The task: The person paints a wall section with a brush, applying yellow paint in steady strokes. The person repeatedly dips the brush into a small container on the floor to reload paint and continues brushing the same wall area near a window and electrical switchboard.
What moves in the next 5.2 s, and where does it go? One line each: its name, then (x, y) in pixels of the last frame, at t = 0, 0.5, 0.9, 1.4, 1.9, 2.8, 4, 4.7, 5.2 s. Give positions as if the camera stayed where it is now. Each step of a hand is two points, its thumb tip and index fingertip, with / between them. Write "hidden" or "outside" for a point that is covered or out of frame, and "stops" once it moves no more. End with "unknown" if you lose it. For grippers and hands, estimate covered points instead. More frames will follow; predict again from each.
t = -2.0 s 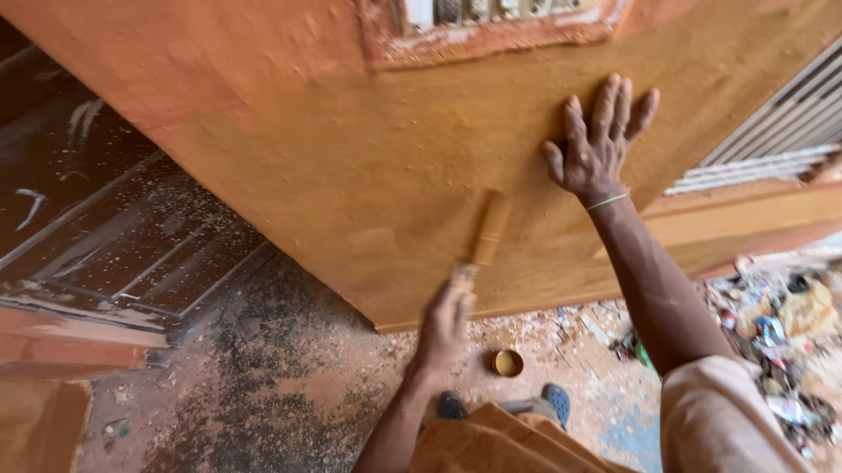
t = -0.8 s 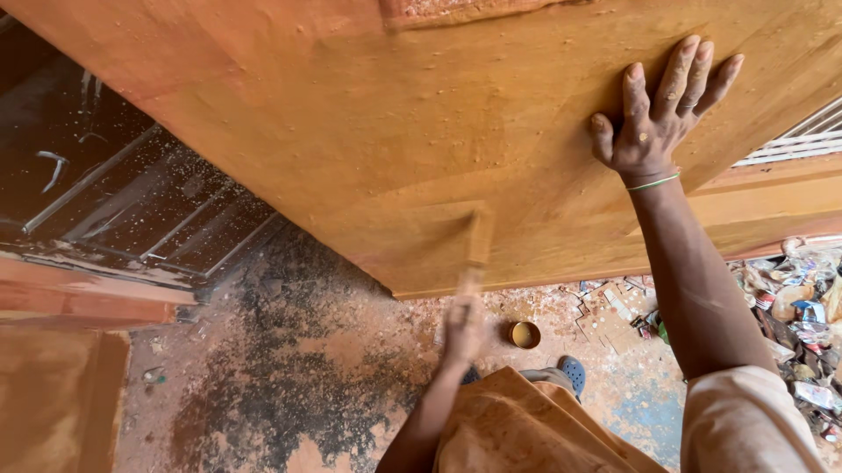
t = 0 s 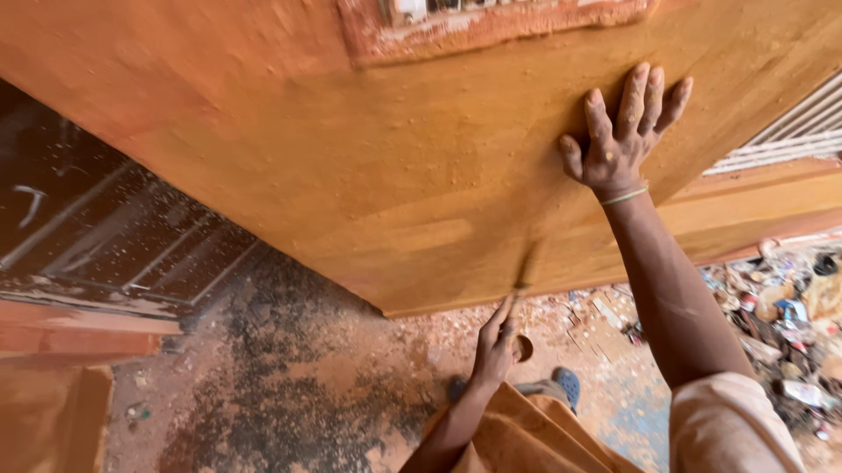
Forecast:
wide paintbrush with yellow paint: (524, 281) (297, 319) (481, 257) (313, 313) (529, 267) (437, 247) (402, 229) (499, 214) (244, 214)
left hand: (509, 313)/(505, 285) (324, 341)/(316, 327) (479, 309)/(477, 273) (334, 331)/(318, 313) (503, 312)/(499, 276) (457, 302)/(434, 266) (404, 291)/(388, 255) (482, 278)/(481, 236) (256, 305)/(243, 249)

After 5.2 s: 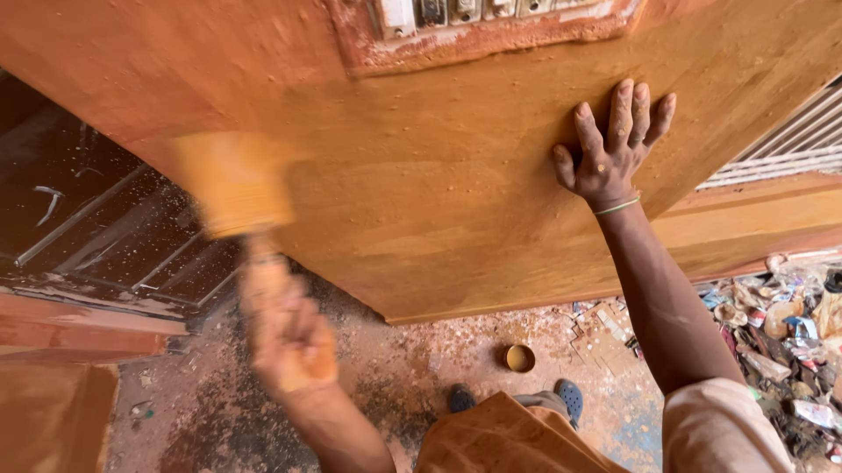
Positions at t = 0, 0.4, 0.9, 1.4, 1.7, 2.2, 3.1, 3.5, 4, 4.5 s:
wide paintbrush with yellow paint: (250, 221) (312, 219) (448, 221) (481, 306) (509, 240) (549, 191) (673, 160) (579, 263) (646, 181) (516, 248)
left hand: (258, 307)/(248, 254) (349, 272)/(308, 247) (451, 294)/(447, 259) (485, 334)/(479, 309) (514, 294)/(511, 262) (559, 252)/(569, 236) (685, 253)/(690, 227) (586, 294)/(593, 288) (658, 266)/(661, 249) (523, 288)/(528, 284)
right hand: (560, 145)/(580, 101) (565, 148)/(585, 104) (568, 148)/(587, 105) (566, 145)/(579, 108) (581, 153)/(583, 115) (773, 103)/(829, 47) (757, 110)/(794, 62) (755, 112)/(785, 66) stops

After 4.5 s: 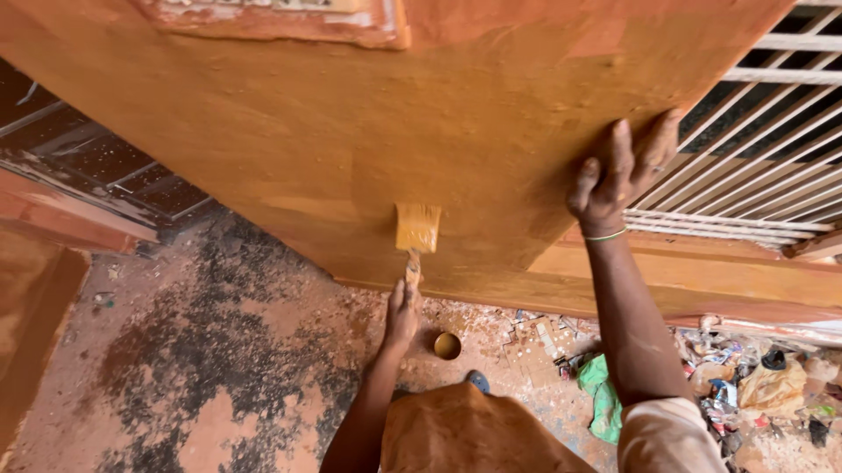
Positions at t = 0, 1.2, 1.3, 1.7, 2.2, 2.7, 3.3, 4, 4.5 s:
wide paintbrush with yellow paint: (416, 244) (360, 263) (351, 289) (301, 229) (326, 248) (247, 218) (280, 257) (351, 258) (214, 259)
left hand: (409, 283)/(419, 282) (348, 289)/(353, 282) (345, 308)/(351, 308) (279, 276)/(291, 248) (315, 284)/(325, 272) (230, 266)/(230, 231) (275, 295)/(272, 271) (332, 298)/(349, 287) (241, 287)/(216, 271)
right hand: (599, 158)/(624, 122) (396, 127)/(400, 86) (396, 128)/(401, 87) (403, 130)/(411, 86) (409, 129)/(415, 84) (409, 127)/(413, 81) (407, 127)/(412, 82) (406, 133)/(412, 89) (410, 131)/(416, 88)

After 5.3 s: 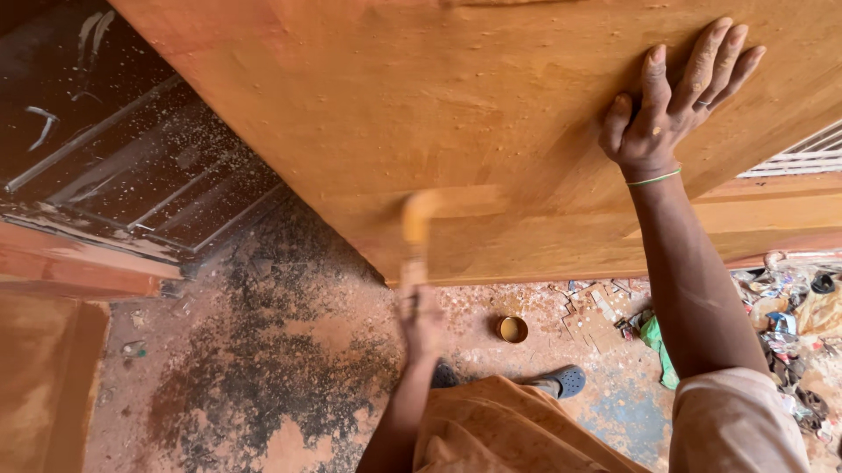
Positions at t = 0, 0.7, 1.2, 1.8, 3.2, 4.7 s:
wide paintbrush with yellow paint: (416, 243) (532, 242) (324, 256) (484, 230) (285, 245) (357, 277)
left hand: (426, 285)/(412, 258) (506, 294)/(509, 261) (368, 292)/(332, 278) (475, 283)/(469, 250) (326, 280)/(288, 260) (353, 319)/(344, 299)

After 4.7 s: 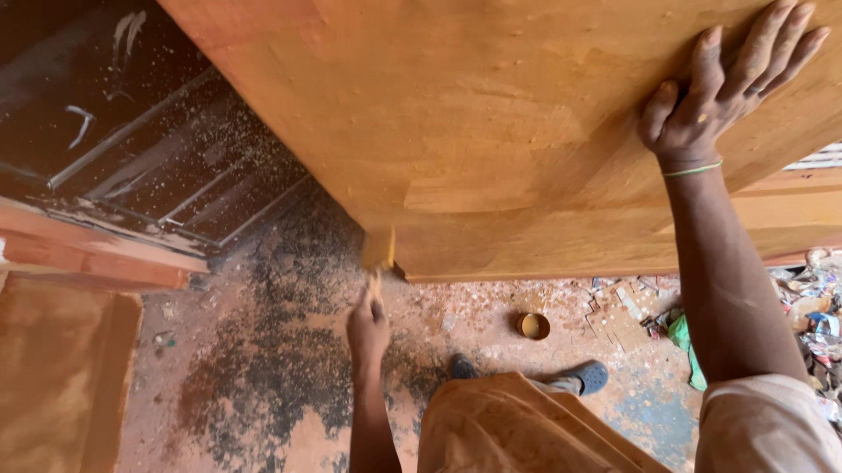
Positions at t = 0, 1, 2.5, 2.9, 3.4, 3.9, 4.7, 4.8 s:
wide paintbrush with yellow paint: (379, 263) (390, 232) (492, 219) (483, 249) (622, 217) (731, 243) (725, 253) (716, 240)
left hand: (374, 304)/(366, 285) (392, 276)/(388, 254) (491, 273)/(486, 255) (484, 279)/(487, 272) (619, 289)/(612, 261) (626, 313)/(632, 272) (509, 229)/(484, 191) (513, 224)/(489, 185)
right hand: (675, 83)/(713, 26) (676, 70)/(712, 20) (671, 218)/(711, 178) (647, 230)/(689, 187) (688, 252)/(676, 233) (730, 256)/(710, 252) (705, 258)/(702, 264) (693, 255)/(689, 259)

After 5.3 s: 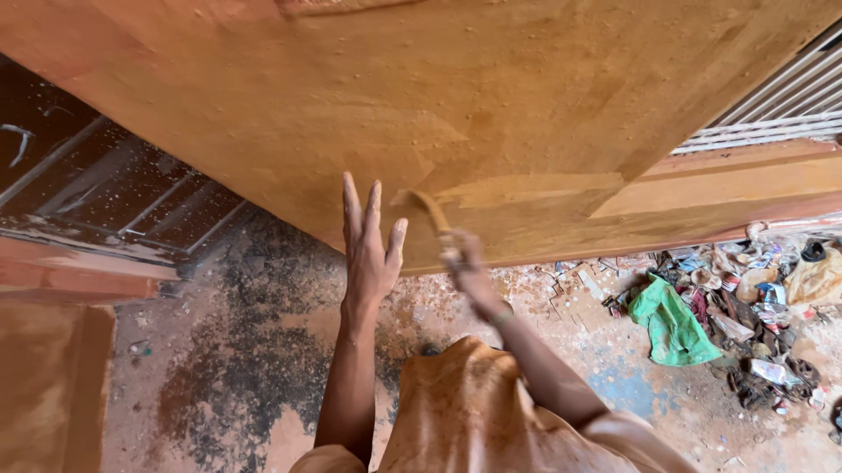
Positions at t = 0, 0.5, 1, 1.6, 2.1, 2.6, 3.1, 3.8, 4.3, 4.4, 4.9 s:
wide paintbrush with yellow paint: (441, 226) (525, 222) (459, 229) (467, 217) (723, 200) (592, 211) (481, 246) (386, 250) (445, 213) (360, 231) (336, 232)
left hand: (403, 218)/(374, 179) (375, 214)/(350, 176) (351, 226)/(335, 191) (414, 209)/(391, 172) (444, 188)/(412, 158) (454, 195)/(420, 169) (422, 193)/(394, 162) (321, 209)/(290, 173) (274, 220)/(240, 184) (262, 222)/(229, 188) (223, 207)/(203, 182)
right hand: (444, 258)/(445, 238) (502, 245)/(511, 237) (460, 256)/(463, 238) (472, 261)/(470, 237) (696, 220)/(706, 212) (600, 233)/(601, 221) (506, 258)/(507, 244) (417, 280)/(410, 261) (431, 251)/(437, 233) (374, 266)/(374, 259) (349, 277)/(347, 254)

